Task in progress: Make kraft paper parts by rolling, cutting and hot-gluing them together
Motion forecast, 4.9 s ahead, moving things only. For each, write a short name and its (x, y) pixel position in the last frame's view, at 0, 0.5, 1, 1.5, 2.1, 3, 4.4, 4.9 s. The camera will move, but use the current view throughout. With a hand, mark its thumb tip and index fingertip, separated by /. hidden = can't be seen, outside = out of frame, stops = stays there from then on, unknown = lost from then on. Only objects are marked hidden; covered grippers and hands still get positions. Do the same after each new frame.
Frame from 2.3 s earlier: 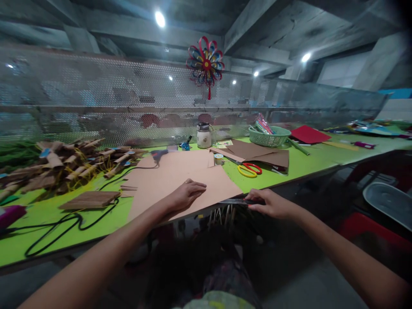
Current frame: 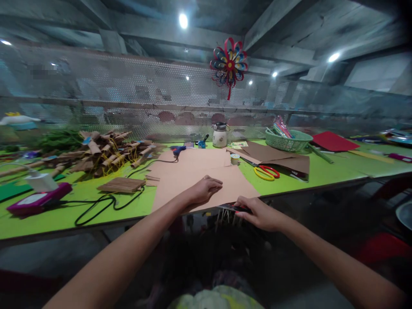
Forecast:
red and black utility knife: (239, 209) (230, 212) (221, 214) (221, 215) (211, 218) (193, 221) (192, 220) (179, 223)
left hand: (221, 189)/(225, 189) (221, 189)/(224, 189) (221, 189)/(224, 189) (186, 195)/(189, 194) (181, 196)/(189, 192) (182, 197)/(189, 192) (179, 198)/(183, 194) (179, 198)/(186, 190)
right hand: (238, 213)/(237, 211) (231, 218)/(229, 212) (219, 219)/(218, 216) (219, 220)/(218, 217) (210, 223)/(208, 219) (190, 228)/(188, 225) (189, 227)/(188, 223) (176, 229)/(178, 225)

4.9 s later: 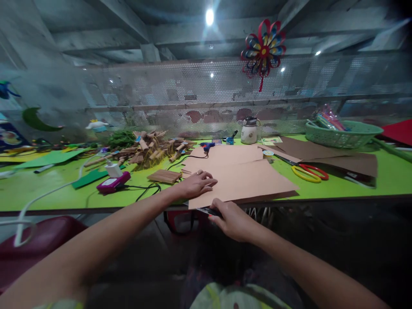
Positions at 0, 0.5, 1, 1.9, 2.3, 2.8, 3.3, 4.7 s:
red and black utility knife: (213, 213) (203, 243) (289, 160) hidden hidden (301, 177) stops
kraft paper sheet: (237, 181) (237, 181) (235, 184) (233, 187) (235, 183) (247, 153) (307, 199) (247, 184)
left hand: (212, 190)/(218, 183) (212, 190)/(217, 183) (211, 187)/(214, 181) (215, 185)/(211, 179) (214, 170)/(207, 174) (212, 152)/(212, 156) (203, 144)/(200, 138) (227, 180)/(230, 169)
right hand: (212, 218)/(214, 214) (209, 250)/(205, 240) (287, 169)/(287, 164) (281, 159)/(277, 166) (289, 165)/(285, 153) (306, 145)/(302, 141) (312, 177)/(297, 166) (261, 182)/(259, 176)

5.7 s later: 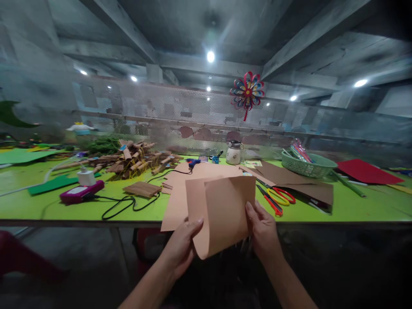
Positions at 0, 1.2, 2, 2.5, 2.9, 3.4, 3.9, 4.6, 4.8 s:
kraft paper sheet: (222, 210) (217, 193) (219, 196) (218, 199) (218, 192) (214, 186) stops
left hand: (203, 217)/(212, 213) (206, 193)/(208, 186) (212, 205)/(205, 189) (214, 207)/(208, 190) (214, 198)/(209, 187) (220, 202)/(220, 196) (222, 217)/(220, 209) (220, 215)/(221, 207) (219, 214)/(221, 204)
right hand: (247, 205)/(241, 199) (239, 206)/(247, 219) (244, 203)/(246, 206) (235, 199)/(243, 207) (230, 192)/(236, 198) (229, 192)/(233, 196) (231, 195)/(235, 199) (224, 213)/(219, 210) (225, 214)/(219, 209)

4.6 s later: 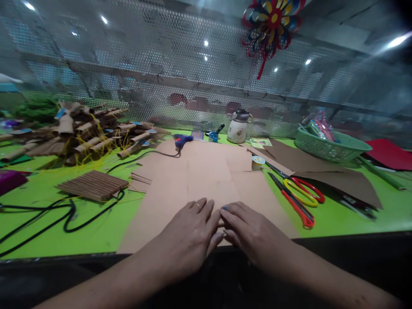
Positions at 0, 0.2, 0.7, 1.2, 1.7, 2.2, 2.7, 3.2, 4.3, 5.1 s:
red and black utility knife: (294, 203) (294, 203) (294, 203) (294, 203) (294, 203) (294, 203) (294, 203) (289, 194) (272, 211) (276, 233)
kraft paper sheet: (211, 187) (212, 187) (211, 188) (212, 193) (214, 197) (211, 198) (214, 196) (216, 192) (220, 196) (224, 199)
left hand: (221, 236)/(222, 217) (220, 233)/(222, 214) (215, 248)/(218, 232) (212, 262)/(217, 229) (215, 267)/(217, 234) (196, 269)/(201, 241) (198, 265)/(199, 241) (216, 210)/(206, 205) (215, 208)/(211, 198) (224, 210)/(229, 198)
right hand: (228, 234)/(219, 226) (230, 236)/(219, 225) (228, 241)/(221, 236) (234, 265)/(222, 228) (240, 267)/(232, 227) (237, 257)/(232, 230) (253, 248)/(249, 224) (291, 198)/(290, 195) (276, 221)/(261, 209) (287, 244)/(268, 226)

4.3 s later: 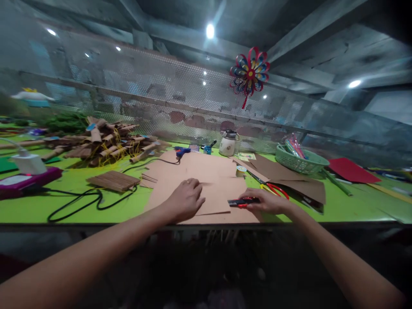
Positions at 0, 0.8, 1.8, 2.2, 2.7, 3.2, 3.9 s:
red and black utility knife: (246, 203) (248, 217) (241, 219) (238, 222) (231, 221) (226, 218) (216, 218)
left hand: (205, 199)/(203, 193) (212, 201)/(217, 194) (211, 200)/(217, 194) (211, 200)/(217, 194) (210, 199)/(216, 194) (202, 196)/(202, 199) (196, 199)/(191, 198)
right hand: (248, 209)/(239, 202) (254, 222)/(243, 213) (247, 226)/(237, 216) (243, 228)/(233, 218) (233, 226)/(232, 224) (227, 223)/(229, 222) (219, 222)/(224, 222)

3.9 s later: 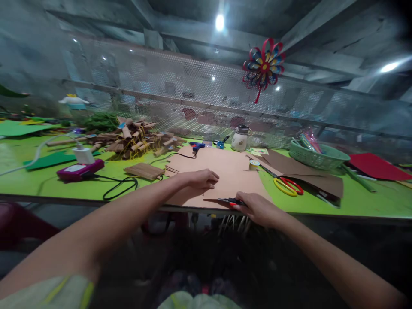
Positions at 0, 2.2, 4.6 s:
red and black utility knife: (233, 203) hidden (276, 181)
kraft paper sheet: (222, 182) (227, 183) (224, 170)
left hand: (214, 187)/(210, 185) (221, 188)/(217, 189) (212, 176)/(207, 175)

